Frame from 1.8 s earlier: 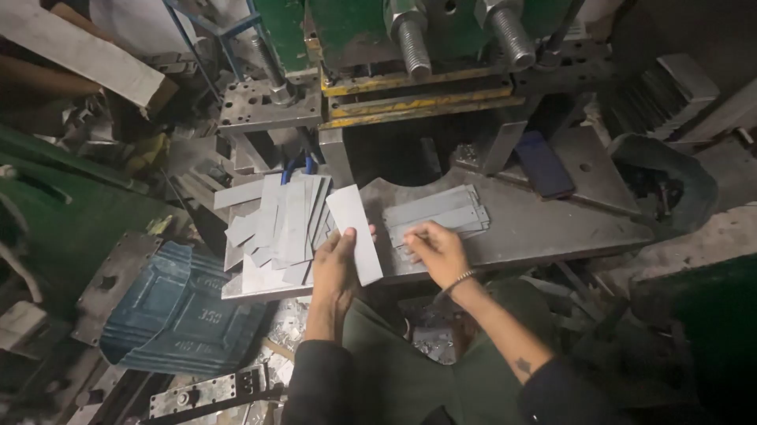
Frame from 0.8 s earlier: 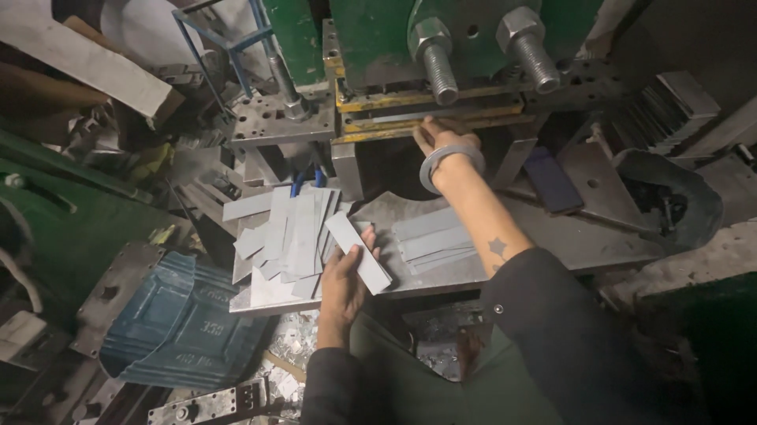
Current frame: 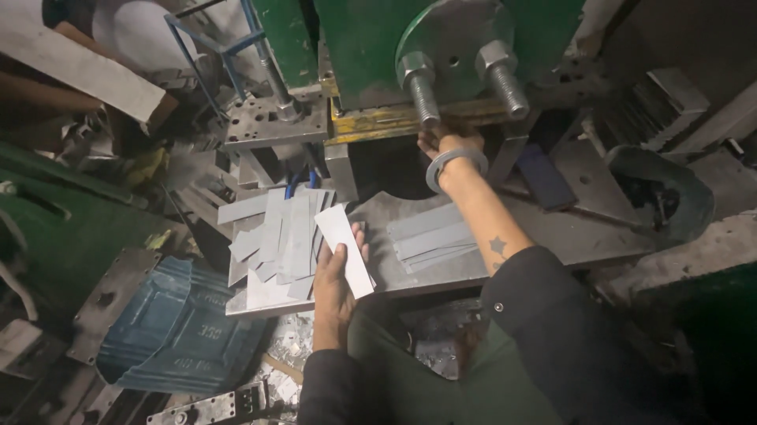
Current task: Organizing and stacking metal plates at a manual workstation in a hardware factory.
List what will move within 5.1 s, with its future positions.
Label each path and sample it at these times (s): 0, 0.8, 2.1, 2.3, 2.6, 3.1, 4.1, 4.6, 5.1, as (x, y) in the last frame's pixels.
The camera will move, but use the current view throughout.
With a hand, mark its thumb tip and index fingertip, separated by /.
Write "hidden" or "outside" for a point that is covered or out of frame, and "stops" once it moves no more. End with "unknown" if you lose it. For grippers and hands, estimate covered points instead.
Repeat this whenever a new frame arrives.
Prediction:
grey metal strip: hidden hidden (413, 115) (410, 113) (416, 114) (417, 115) (442, 216) hidden hidden
grey metal strip: hidden hidden hidden hidden hidden hidden hidden (429, 131) (421, 112)
left hand: (343, 244)/(335, 225) (361, 247)/(345, 233) (343, 241)/(337, 234) (342, 239)/(334, 233) (343, 241)/(344, 232) (353, 248)/(345, 233) (362, 242)/(350, 239) (357, 243)/(349, 234) (356, 243)/(348, 234)
right hand: (445, 129)/(459, 122) (426, 238)/(430, 245) (436, 125)/(436, 121) (440, 121)/(437, 126) (433, 113)/(452, 125) (431, 116)/(437, 129) (407, 239)/(412, 247) (435, 129)/(440, 132) (432, 109)/(438, 118)

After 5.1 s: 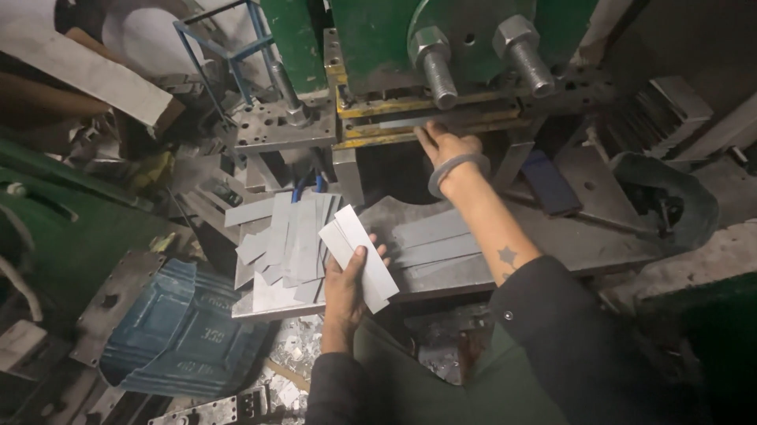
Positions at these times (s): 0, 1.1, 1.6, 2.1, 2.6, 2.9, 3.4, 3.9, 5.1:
grey metal strip: (426, 120) hidden (445, 197) hidden hidden hidden hidden hidden hidden
grey metal strip: hidden hidden hidden (399, 207) (422, 121) (423, 121) (433, 144) (443, 169) hidden
right hand: (437, 118)/(442, 126) (444, 134)/(445, 132) (444, 202)/(446, 212) (400, 221)/(405, 213) (464, 138)/(435, 128) (439, 121)/(445, 138) (442, 136)/(443, 134) (449, 170)/(448, 178) (443, 130)/(451, 136)

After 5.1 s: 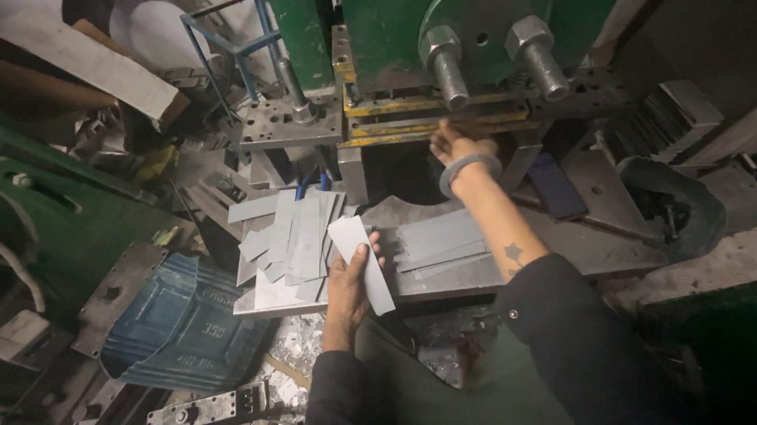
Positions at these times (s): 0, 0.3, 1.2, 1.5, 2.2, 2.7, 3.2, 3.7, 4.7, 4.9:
grey metal strip: (431, 120) (434, 119) (452, 176) (446, 220) hidden hidden hidden hidden hidden hidden
grey metal strip: hidden hidden hidden (380, 256) (425, 122) (431, 119) (440, 175) (449, 231) hidden hidden
grey metal strip: hidden hidden hidden hidden hidden hidden hidden (378, 248) (427, 121) (429, 121)
left hand: (364, 245)/(361, 239) (363, 245)/(362, 239) (364, 253)/(363, 238) (369, 251)/(363, 243) (364, 249)/(362, 236) (362, 249)/(363, 238) (359, 261)/(363, 237) (368, 252)/(361, 239) stops
right hand: (451, 129)/(458, 136) (448, 123)/(463, 134) (456, 180)/(461, 187) (423, 243)/(425, 251) (443, 128)/(442, 129) (445, 121)/(454, 134) (448, 133)/(453, 129) (454, 236)/(455, 246) (451, 133)/(439, 125) (449, 125)/(457, 135)

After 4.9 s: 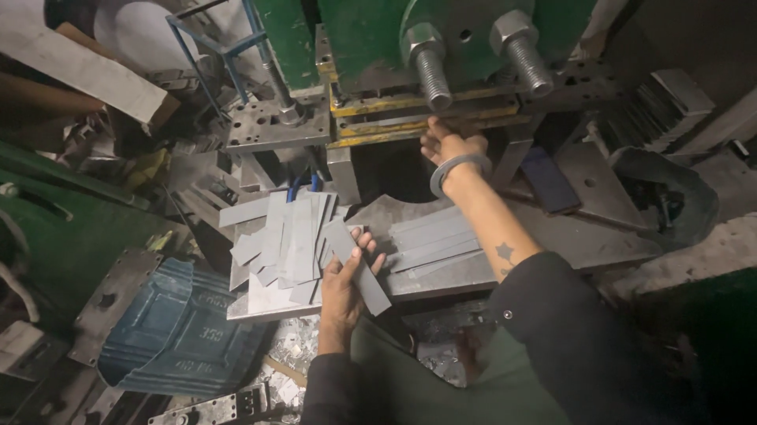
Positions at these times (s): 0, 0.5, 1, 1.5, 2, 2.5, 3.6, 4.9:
grey metal strip: (420, 118) (429, 133) (439, 150) (437, 220) hidden hidden hidden hidden
grey metal strip: hidden hidden hidden (376, 272) (427, 121) (425, 121) (440, 223) hidden
left hand: (358, 251)/(356, 232) (357, 250)/(356, 232) (355, 257)/(359, 236) (366, 253)/(362, 250) (355, 249)/(358, 231) (357, 250)/(361, 234) (358, 250)/(362, 239) (356, 248)/(360, 244)
right hand: (440, 121)/(449, 131) (441, 129)/(442, 130) (446, 151)/(444, 159) (386, 271)/(385, 267) (439, 127)/(448, 129) (438, 122)/(449, 131) (447, 240)/(445, 251) (433, 178)/(437, 179)

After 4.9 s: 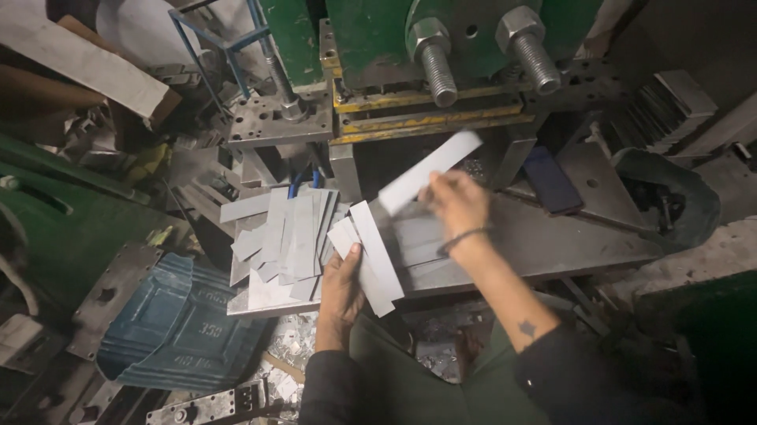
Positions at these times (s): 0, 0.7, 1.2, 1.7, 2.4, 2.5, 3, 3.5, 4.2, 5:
grey metal strip: (429, 172) (424, 116) (430, 125) (436, 135) hidden hidden hidden hidden hidden hidden
grey metal strip: (377, 249) (377, 250) (375, 249) (374, 246) (402, 203) (427, 158) (423, 112) (427, 110) (426, 113) (422, 114)
right hand: (433, 175)/(437, 176) (437, 117)/(448, 128) (437, 122)/(444, 127) (442, 141)/(442, 142) (396, 211)/(402, 209) (425, 157)/(435, 164) (425, 118)/(430, 122) (431, 116)/(433, 122) (475, 129)/(480, 111) (484, 134)/(493, 130)

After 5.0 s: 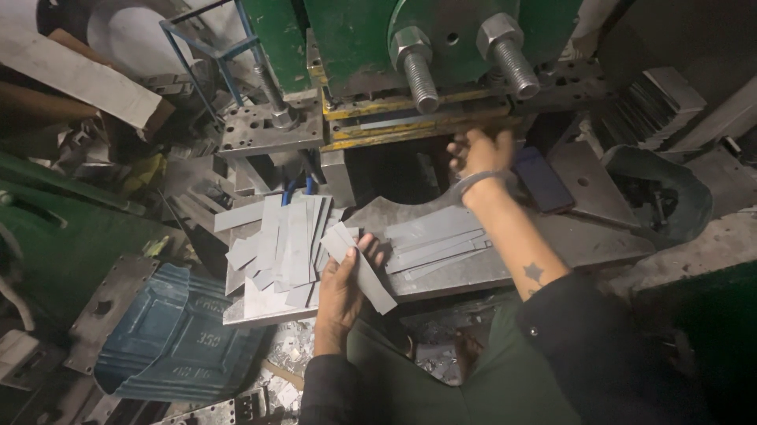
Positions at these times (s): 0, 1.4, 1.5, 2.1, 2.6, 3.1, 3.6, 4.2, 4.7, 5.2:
bunch of grey metal strips: (360, 268) (359, 269) (358, 270) (358, 265) (358, 271) (357, 272) (355, 272) (355, 272) (361, 272) (422, 129)
grey metal strip: (414, 119) hidden hidden (433, 219) (433, 219) hidden hidden hidden hidden hidden
grey metal strip: hidden hidden hidden hidden (374, 244) (412, 120) (414, 119) (417, 123) (430, 224) hidden
left hand: (351, 251)/(356, 239) (353, 250)/(356, 240) (352, 250)/(356, 242) (350, 249)/(350, 245) (346, 248)/(354, 238) (339, 249)/(351, 234) (334, 248)/(350, 234) (329, 246)/(346, 232) (332, 247)/(353, 232) (319, 248)/(347, 229)
right hand: (475, 137)/(484, 133) (430, 133)/(435, 133) (438, 141)/(436, 137) (438, 220)/(443, 240) (379, 254)/(382, 252) (421, 127)/(419, 125) (428, 122)/(428, 129) (439, 136)/(432, 130) (374, 270)/(378, 265) (426, 138)/(432, 138)

